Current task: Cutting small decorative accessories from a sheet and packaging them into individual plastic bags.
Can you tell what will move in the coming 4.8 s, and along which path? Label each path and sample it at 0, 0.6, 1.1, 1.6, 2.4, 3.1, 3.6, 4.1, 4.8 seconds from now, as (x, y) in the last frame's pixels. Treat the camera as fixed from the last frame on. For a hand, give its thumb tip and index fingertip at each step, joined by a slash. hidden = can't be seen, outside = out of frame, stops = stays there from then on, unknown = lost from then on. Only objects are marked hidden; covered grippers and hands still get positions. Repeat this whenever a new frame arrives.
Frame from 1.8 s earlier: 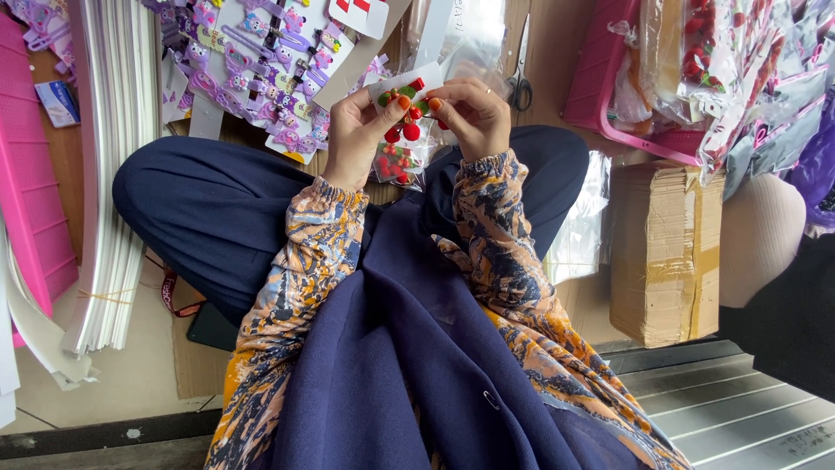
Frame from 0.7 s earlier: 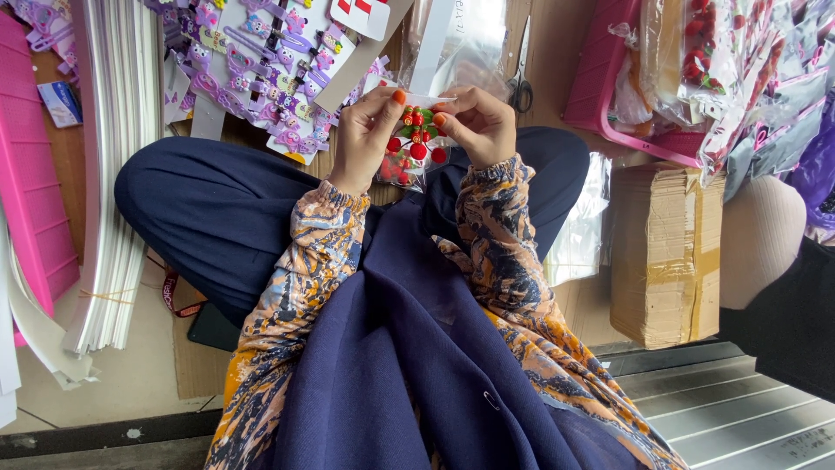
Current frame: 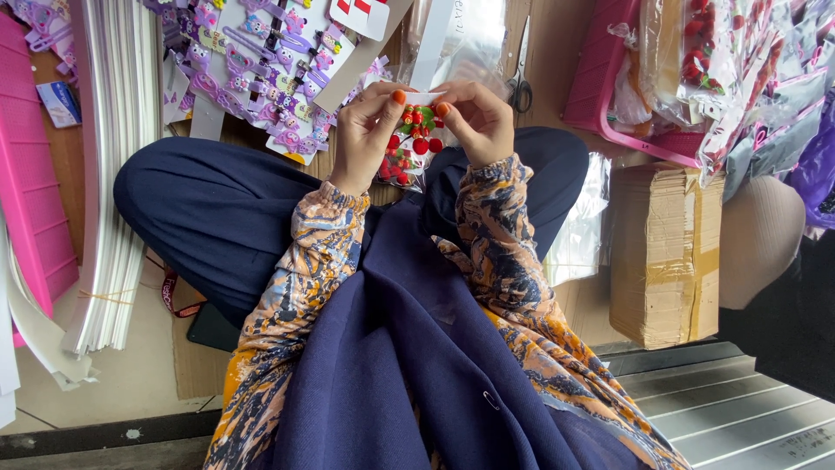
white card with red cherry hair clips: (419, 121) (405, 113) (410, 113) (420, 119) (453, 116) (490, 95) (530, 67) (479, 101) (480, 93)
clear plastic bag: hidden hidden hidden hidden (433, 135) (441, 100) (460, 102) (441, 116) (449, 116)
left hand: (400, 99)/(415, 99) (392, 97)/(401, 91) (401, 102)/(410, 88) (406, 103)/(410, 103) (405, 106)/(427, 112) (408, 106)/(414, 89) (428, 127)/(427, 97) (433, 136)/(434, 107) (432, 136)/(432, 113)
right hand: (440, 107)/(437, 104) (414, 101)/(417, 90) (425, 96)/(425, 95) (438, 103)/(435, 93) (475, 112)/(478, 105) (504, 101)/(513, 99) (535, 88)/(541, 54) (482, 115)/(482, 79) (487, 111)/(502, 84)

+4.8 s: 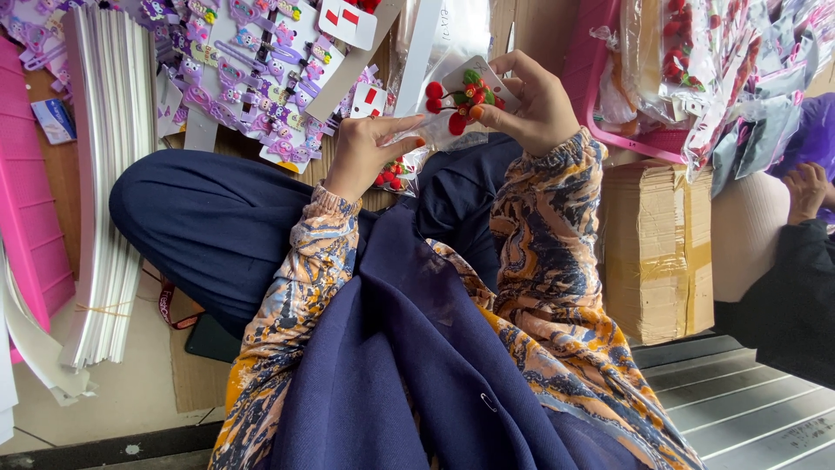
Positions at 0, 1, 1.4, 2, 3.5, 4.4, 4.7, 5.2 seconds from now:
white card with red cherry hair clips: (466, 97) (483, 103) (466, 121) (440, 139) (423, 175) (402, 147) stops
clear plastic bag: (437, 120) (443, 118) (438, 122) (432, 154) (430, 188) (414, 156) stops
left hand: (422, 140)/(421, 118) (425, 149)/(425, 120) (428, 157)/(430, 126) (432, 160)/(442, 124) (436, 167)/(428, 110) (418, 135)/(400, 72) (383, 103)/(407, 99) (382, 102)/(402, 101)
right hand: (474, 113)/(487, 87) (479, 115)/(491, 91) (460, 130)/(459, 98) (466, 128)/(447, 83) (442, 161)/(444, 151) (439, 121)/(434, 120) (444, 119)/(435, 118) (443, 116)/(432, 115)

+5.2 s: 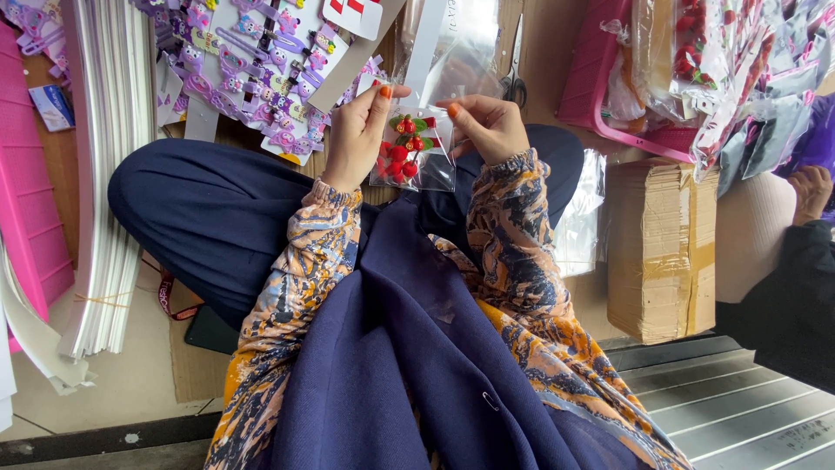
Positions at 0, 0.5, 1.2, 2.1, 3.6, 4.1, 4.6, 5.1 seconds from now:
white card with red cherry hair clips: (407, 141) (402, 134) (407, 133) (413, 148) (424, 157) (415, 144) (412, 148) (437, 147)
clear plastic bag: (416, 148) (414, 141) (418, 140) (421, 152) (432, 159) (420, 148) (416, 151) (440, 144)
left hand: (388, 94)/(407, 93) (377, 82)/(399, 92) (403, 98)/(411, 95) (399, 102)/(406, 101) (418, 131)/(424, 121) (415, 124)/(413, 107) (413, 124)/(415, 112) (413, 126)/(431, 86)
right hand: (450, 109)/(438, 108) (442, 100)/(435, 98) (450, 107)/(444, 100) (462, 113)/(458, 118) (460, 116)/(448, 117) (429, 123)/(435, 110) (424, 124)/(431, 111) (461, 120)/(462, 115)

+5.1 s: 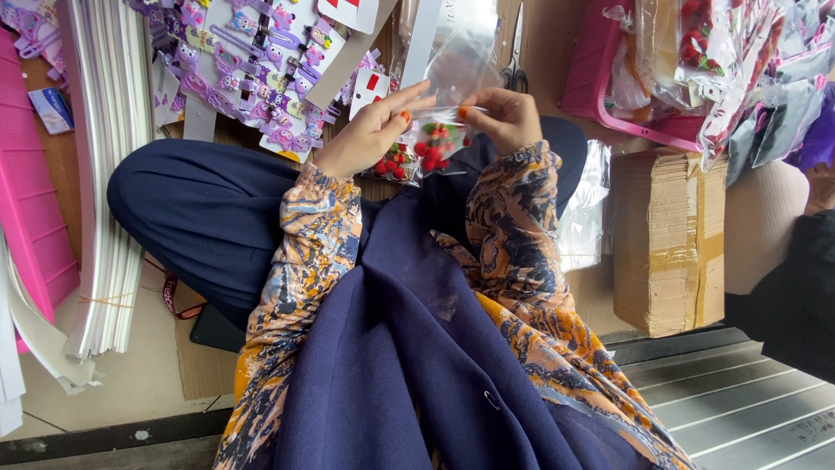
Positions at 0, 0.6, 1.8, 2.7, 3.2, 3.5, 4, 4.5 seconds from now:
white card with red cherry hair clips: (436, 141) (502, 101) (421, 117) (416, 133) (404, 133) (381, 116) (388, 120) (412, 143)
clear plastic bag: (438, 138) (502, 101) (422, 122) (421, 136) (410, 134) (391, 120) (398, 123) (421, 143)
bagged pair of red cherry hair clips: (394, 163) (401, 160) (411, 161) (408, 161) (399, 164) (387, 159) (389, 159) (408, 173)
left hand: (410, 121)/(428, 79) (380, 123)/(398, 112) (432, 127)/(424, 93) (413, 106)/(409, 96) (400, 98)/(398, 92) (373, 79)/(370, 72) (380, 84)/(374, 75) (415, 113)/(412, 106)
right hand: (460, 114)/(461, 108) (518, 96)/(518, 86) (446, 90)/(447, 87) (431, 107)/(445, 97) (431, 98)/(432, 97) (413, 131)/(401, 117) (407, 119)/(396, 112) (453, 81)/(452, 67)

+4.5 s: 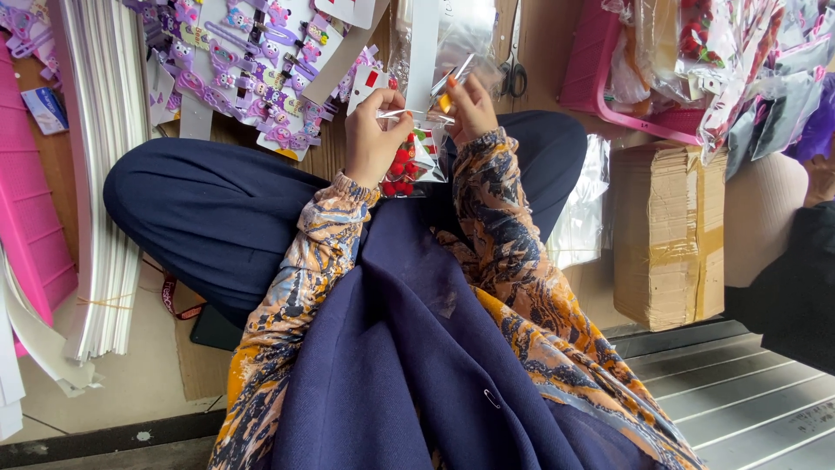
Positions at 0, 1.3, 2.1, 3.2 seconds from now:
white card with red cherry hair clips: (406, 146) (406, 148) (364, 129) (343, 118)
clear plastic bag: (415, 146) (412, 148) (369, 131) (347, 118)
bagged pair of red cherry hair clips: (402, 178) (401, 172) (364, 152) (349, 138)
small metal stapler: (453, 81) (447, 79) (401, 139) (382, 162)
left hand: (408, 116)/(405, 110) (425, 122)/(404, 118) (370, 118)/(361, 70) (348, 107)/(318, 41)
right hand: (447, 83)/(445, 68) (422, 96)/(431, 62) (387, 157)/(404, 130) (480, 77)/(507, 66)

